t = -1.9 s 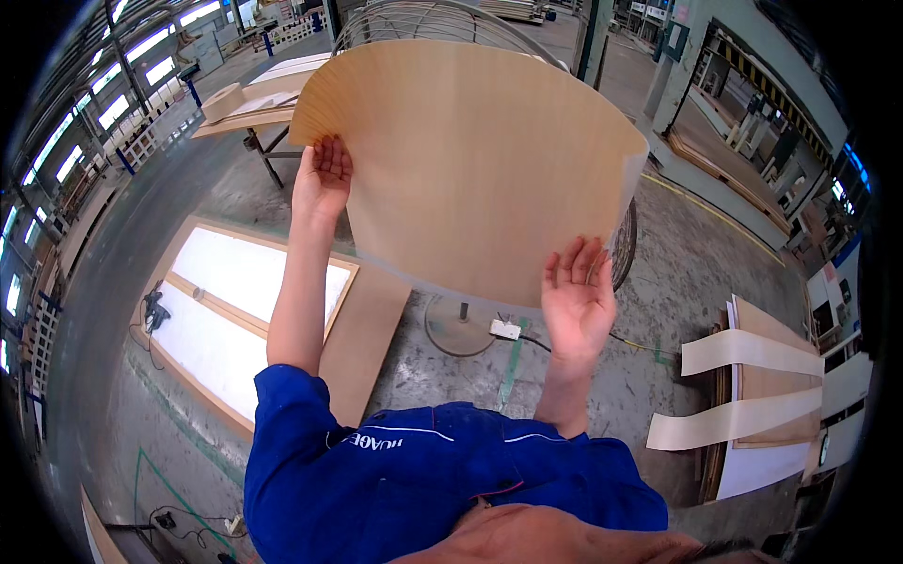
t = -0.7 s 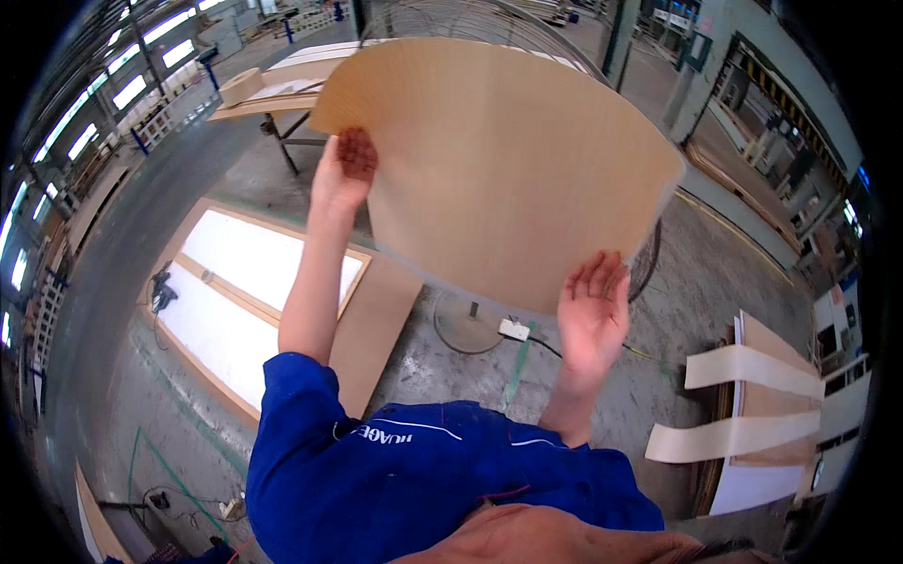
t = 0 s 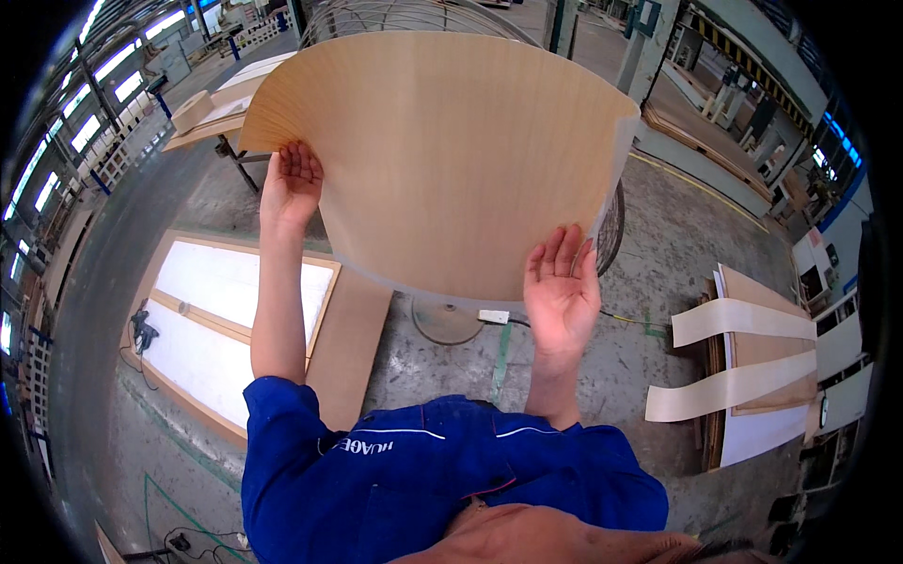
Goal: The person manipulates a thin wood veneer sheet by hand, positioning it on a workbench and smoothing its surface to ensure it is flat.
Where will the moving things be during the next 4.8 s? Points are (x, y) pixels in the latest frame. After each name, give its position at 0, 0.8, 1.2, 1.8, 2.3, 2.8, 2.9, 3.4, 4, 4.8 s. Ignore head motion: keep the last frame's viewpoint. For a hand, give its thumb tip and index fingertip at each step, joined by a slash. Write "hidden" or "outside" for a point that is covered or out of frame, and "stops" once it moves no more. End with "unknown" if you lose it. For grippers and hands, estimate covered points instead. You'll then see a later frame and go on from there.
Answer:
thin wood veneer sheet: (450, 164) (436, 168) (436, 169) (432, 176) (386, 173) (309, 400) (280, 431) outside outside (137, 509)
left hand: (274, 151)/(282, 149) (276, 153)/(281, 154) (277, 155)/(284, 155) (276, 156)/(282, 158) (247, 185)/(253, 184) (308, 483)/(309, 469) (369, 521)/(374, 505) outside outside (204, 562)/(206, 550)
right hand: (596, 257)/(585, 236) (591, 249)/(586, 238) (587, 252)/(582, 241) (581, 257)/(575, 245) (553, 247)/(537, 230) (319, 388)/(308, 387) (317, 428)/(307, 429) outside (193, 561)/outside (106, 477)/(111, 483)

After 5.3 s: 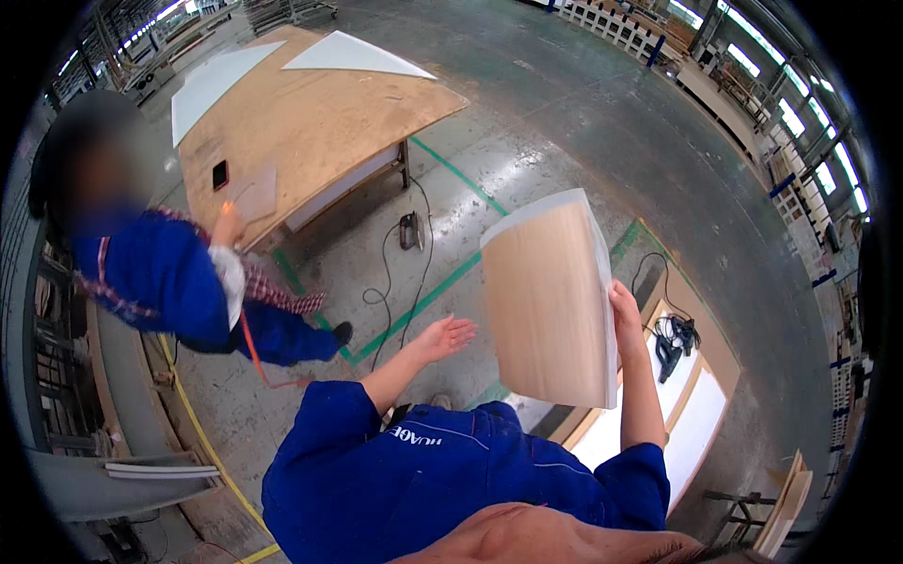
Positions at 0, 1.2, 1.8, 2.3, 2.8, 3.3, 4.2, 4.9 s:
thin wood veneer sheet: (547, 302) (380, 71) (378, 85) (370, 82) (357, 141) (371, 136) (364, 97) (369, 147)
small metal blade: hidden (397, 88) (397, 88) (397, 88) (397, 88) (388, 128) (387, 135) (427, 111)
left hand: (450, 315)/(468, 321) (375, 161)/(393, 150) (370, 144)/(365, 133) (352, 144)/(350, 144) (371, 164)/(370, 166) (384, 154)/(393, 153) (360, 110)/(368, 110) (385, 176)/(391, 175)
right hand: (610, 289)/(602, 294) (391, 64)/(390, 65) (385, 58)/(382, 61) (394, 56)/(379, 63) (402, 117)/(402, 123) (396, 127)/(394, 121) (395, 134)/(393, 133) (434, 107)/(434, 106)

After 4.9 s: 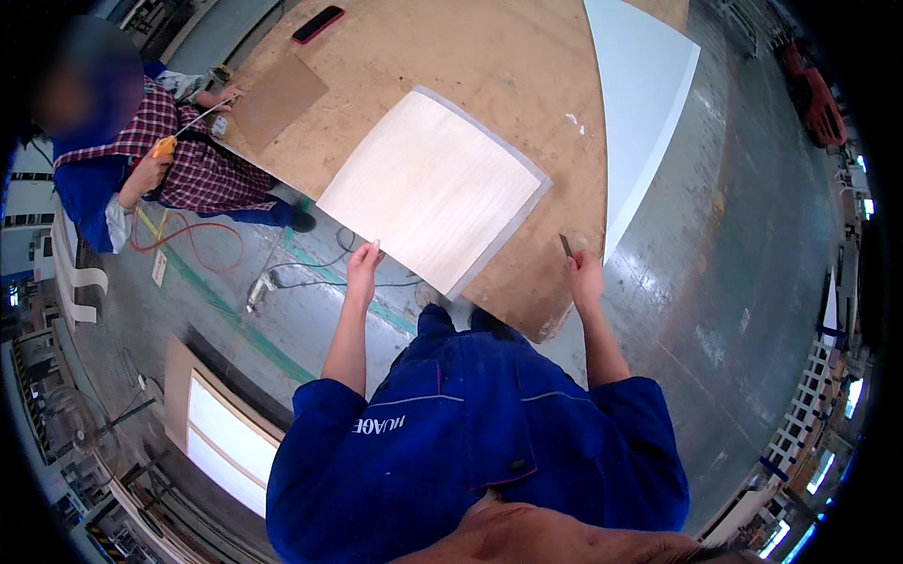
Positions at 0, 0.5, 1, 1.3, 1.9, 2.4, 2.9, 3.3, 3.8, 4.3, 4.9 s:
small metal blade: (567, 247) (550, 240) (479, 259) (469, 258) (460, 263) (461, 259) (450, 266) (449, 266) (450, 257) (510, 224) (504, 225)
left hand: (375, 242)/(379, 250) (399, 264)/(407, 273) (454, 287)/(447, 296) (449, 276)/(443, 292) (450, 274)/(448, 287) (450, 274)/(448, 288) (443, 274)/(449, 286) (445, 275)/(449, 286) (446, 274)/(450, 287) (445, 277)/(449, 292) (450, 284)/(444, 298)
right hand: (572, 259)/(577, 258) (550, 245)/(555, 243) (483, 263)/(482, 259) (473, 261)/(474, 258) (462, 266)/(465, 265) (465, 262)/(467, 260) (456, 268)/(456, 266) (454, 267)/(456, 264) (454, 259)/(456, 257) (510, 229)/(513, 226) (507, 228)/(509, 225)

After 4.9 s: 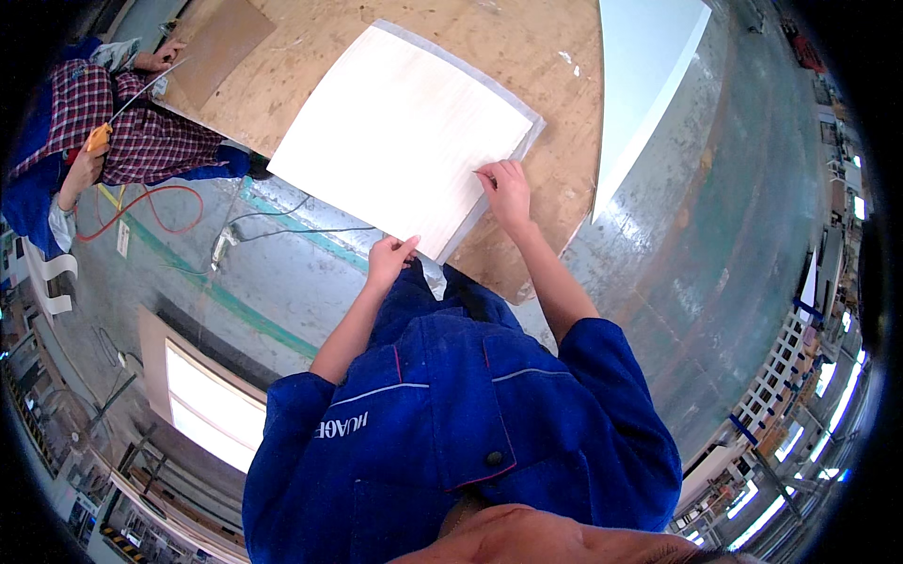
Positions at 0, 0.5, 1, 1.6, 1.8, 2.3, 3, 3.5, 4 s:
thin wood veneer sheet: (406, 138) (406, 139) (414, 148) (416, 148) (416, 148) (414, 148) (453, 144) (471, 143) (471, 143)
small metal blade: (478, 173) (479, 169) (517, 172) (528, 159) (525, 164) (535, 168) (532, 206) (457, 227) (456, 226)
left hand: (417, 238)/(411, 252) (416, 238)/(408, 253) (423, 249)/(415, 263) (420, 250)/(414, 264) (420, 249)/(415, 264) (427, 249)/(424, 262) (383, 231)/(389, 245) (400, 231)/(399, 233) (404, 223)/(410, 210)
right hand: (482, 176)/(484, 174) (483, 171)/(486, 169) (520, 179)/(524, 179) (529, 164)/(533, 162) (527, 167)/(531, 165) (533, 171)/(536, 170) (533, 206)/(533, 205) (461, 228)/(463, 224) (460, 230)/(460, 227)

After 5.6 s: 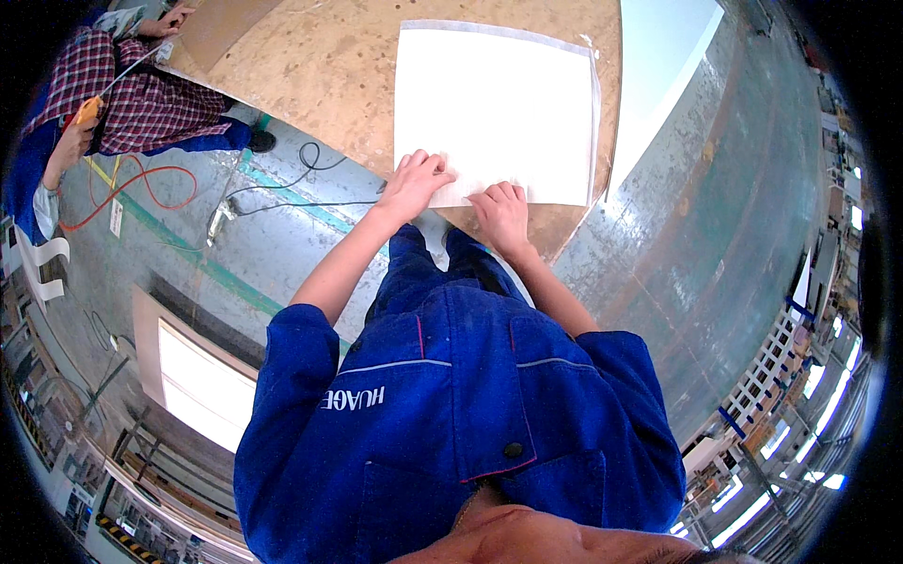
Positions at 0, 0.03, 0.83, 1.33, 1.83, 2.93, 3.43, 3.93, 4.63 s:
small metal blade: (470, 197) (470, 197) hidden hidden (446, 99) (427, 109) (421, 119) (422, 159) (436, 138)
left hand: (439, 185)/(451, 179) (438, 185)/(451, 179) (438, 186)/(451, 179) (438, 187)/(450, 179) (386, 97)/(395, 77) (410, 86)/(417, 62) (401, 81)/(409, 56) stops
right hand: (476, 205)/(475, 202) (476, 205)/(475, 202) (473, 211)/(471, 207) (474, 202)/(471, 199) (454, 102)/(451, 101) (439, 113)/(434, 112) (431, 119)/(429, 120) (434, 161)/(430, 159) (446, 148)/(441, 143)

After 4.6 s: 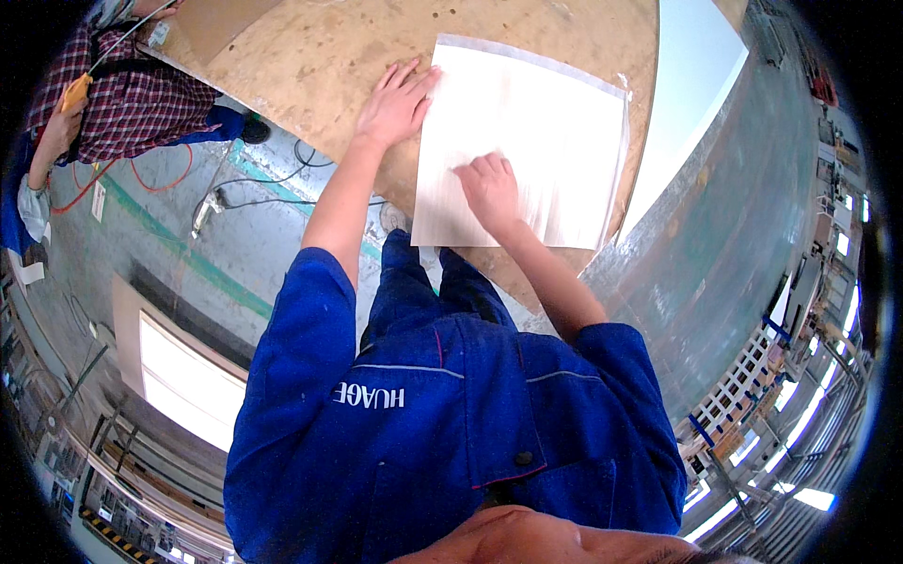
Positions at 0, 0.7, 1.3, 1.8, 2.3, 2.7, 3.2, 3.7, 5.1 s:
small metal blade: (454, 169) (439, 188) (466, 139) (489, 102) (481, 141) (473, 60) (481, 70) (463, 66) (449, 82)
right hand: (464, 181)/(460, 175) (449, 203)/(442, 198) (454, 217)/(446, 210) (498, 110)/(496, 108) (489, 137)/(488, 139) (481, 65)/(479, 64) (488, 71)/(486, 69) (472, 66)/(471, 65) (454, 86)/(453, 84)

